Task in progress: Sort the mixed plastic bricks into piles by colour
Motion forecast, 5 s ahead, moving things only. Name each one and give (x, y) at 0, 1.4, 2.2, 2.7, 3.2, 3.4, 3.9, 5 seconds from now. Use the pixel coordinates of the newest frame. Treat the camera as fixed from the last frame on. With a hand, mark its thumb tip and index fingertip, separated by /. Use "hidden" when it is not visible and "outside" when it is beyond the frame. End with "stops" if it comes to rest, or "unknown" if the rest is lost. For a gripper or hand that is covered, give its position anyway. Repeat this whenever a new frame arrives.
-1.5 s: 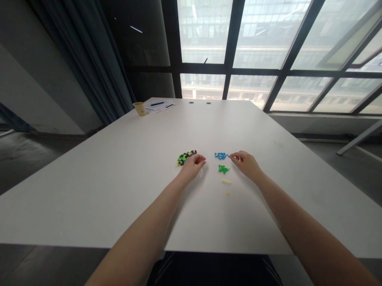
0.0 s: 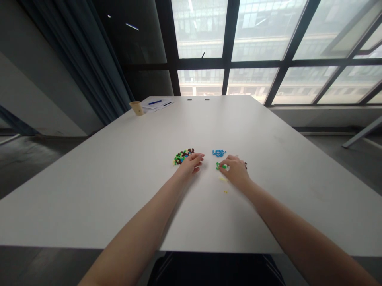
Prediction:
left hand: (204, 155)/(204, 157) (188, 163)/(190, 165) (206, 168)/(212, 163) (208, 169)/(210, 170) (213, 166)/(216, 167) (214, 165)/(217, 160) (211, 165)/(216, 156) (211, 164)/(212, 158)
right hand: (220, 166)/(220, 168) (237, 155)/(233, 154) (229, 160)/(225, 160) (229, 160)/(225, 160) (226, 162)/(223, 162) (225, 164)/(221, 163) (224, 163)/(220, 162) (227, 161)/(227, 162)

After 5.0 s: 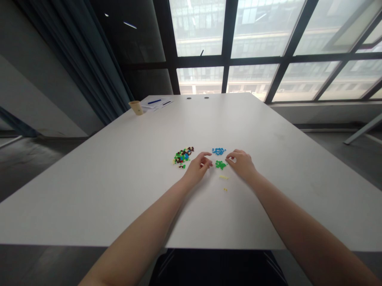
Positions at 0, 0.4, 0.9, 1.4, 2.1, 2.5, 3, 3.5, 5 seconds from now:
small green brick: hidden hidden hidden (203, 160) (214, 163) (232, 162) (226, 164) hidden hidden
left hand: (211, 162)/(212, 156) (197, 151)/(198, 147) (184, 169)/(186, 165) (201, 160)/(205, 156) (211, 165)/(215, 152) (192, 150)/(193, 145) (175, 144)/(175, 141) (179, 168)/(181, 166) (207, 164)/(207, 162)
right hand: (227, 159)/(226, 160) (232, 160)/(225, 160) (235, 159)/(229, 160) (230, 159)/(225, 159) (218, 164)/(216, 164) (233, 162)/(234, 163) (229, 163)/(228, 164) (235, 156)/(233, 158) (246, 148)/(244, 149)

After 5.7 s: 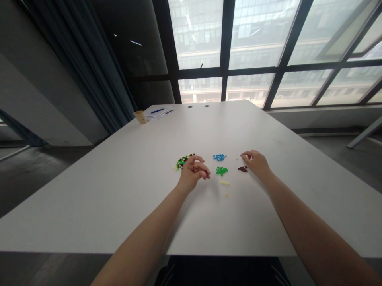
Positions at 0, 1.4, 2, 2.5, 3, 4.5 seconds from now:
small dark brown brick: hidden (239, 161) (250, 171) (248, 171) hidden hidden
left hand: (208, 173)/(202, 163) (211, 166)/(211, 173) (187, 160)/(191, 159) (189, 167)/(191, 168) (192, 166)/(193, 168) (211, 177)/(214, 178)
right hand: (243, 155)/(241, 157) (240, 163)/(239, 166) (252, 170)/(253, 173) (244, 163)/(248, 169) (235, 162)/(237, 168) (217, 178)/(214, 178)

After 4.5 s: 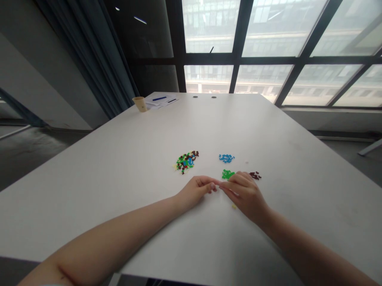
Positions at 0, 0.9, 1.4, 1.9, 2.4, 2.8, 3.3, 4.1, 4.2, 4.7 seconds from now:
tiny pale pink brick: hidden hidden hidden hidden hidden (241, 180) (238, 174) (254, 162) (251, 162) (251, 163)
left hand: (218, 185)/(220, 185) (191, 160)/(196, 159) (190, 170)/(188, 171) (190, 169)/(189, 170) (192, 168)/(193, 168) (231, 177)/(226, 173) (227, 172)/(227, 169) (225, 166)/(225, 169) (225, 167)/(226, 170) (193, 161)/(191, 162)
right hand: (224, 186)/(220, 186) (248, 168)/(244, 168) (248, 166)/(244, 167) (247, 164)/(243, 167) (247, 162)/(244, 165) (249, 162)/(246, 165) (239, 170)/(236, 165) (252, 160)/(251, 159) (249, 160)/(247, 160) (257, 159)/(255, 160)

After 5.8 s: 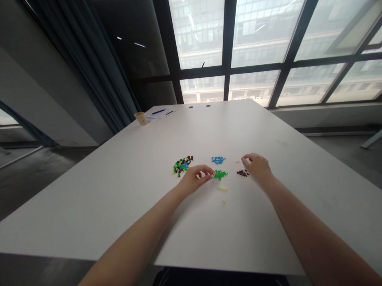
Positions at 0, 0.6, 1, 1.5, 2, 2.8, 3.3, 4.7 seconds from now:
pale yellow brick: (213, 176) (216, 181) (217, 183) (219, 189) stops
left hand: (213, 176)/(214, 174) (217, 180)/(219, 170) (217, 184)/(219, 172) (197, 172)/(202, 164) (181, 176)/(185, 175) (177, 177)/(181, 175) (180, 178)/(183, 177) (215, 177)/(213, 174)
right hand: (244, 159)/(242, 160) (222, 179)/(217, 176) (218, 185)/(215, 186) (222, 188)/(220, 190) (226, 189)/(219, 191) (226, 188)/(218, 190) (226, 181)/(222, 183) (217, 177)/(215, 178)

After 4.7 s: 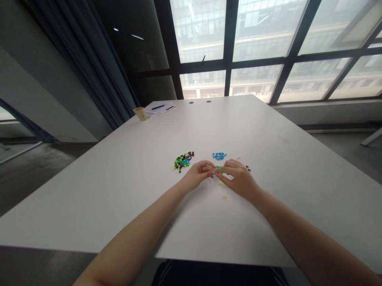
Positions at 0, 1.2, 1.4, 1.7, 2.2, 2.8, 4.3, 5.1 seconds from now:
tiny pale pink brick: (215, 171) (240, 158) (240, 158) (240, 158) hidden hidden hidden hidden
small green brick: hidden hidden hidden (190, 161) (212, 168) (221, 168) hidden hidden
left hand: (217, 173)/(215, 170) (183, 163)/(185, 162) (187, 166)/(188, 166) (192, 162)/(193, 162) (211, 169)/(212, 162) (212, 169)/(213, 163) (190, 165)/(193, 165) (214, 177)/(214, 177)
right hand: (219, 173)/(217, 173) (250, 153)/(249, 154) (250, 154)/(248, 154) (249, 153)/(247, 153) (231, 161)/(228, 161) (222, 170)/(221, 170) (239, 158)/(241, 163) (218, 177)/(214, 175)

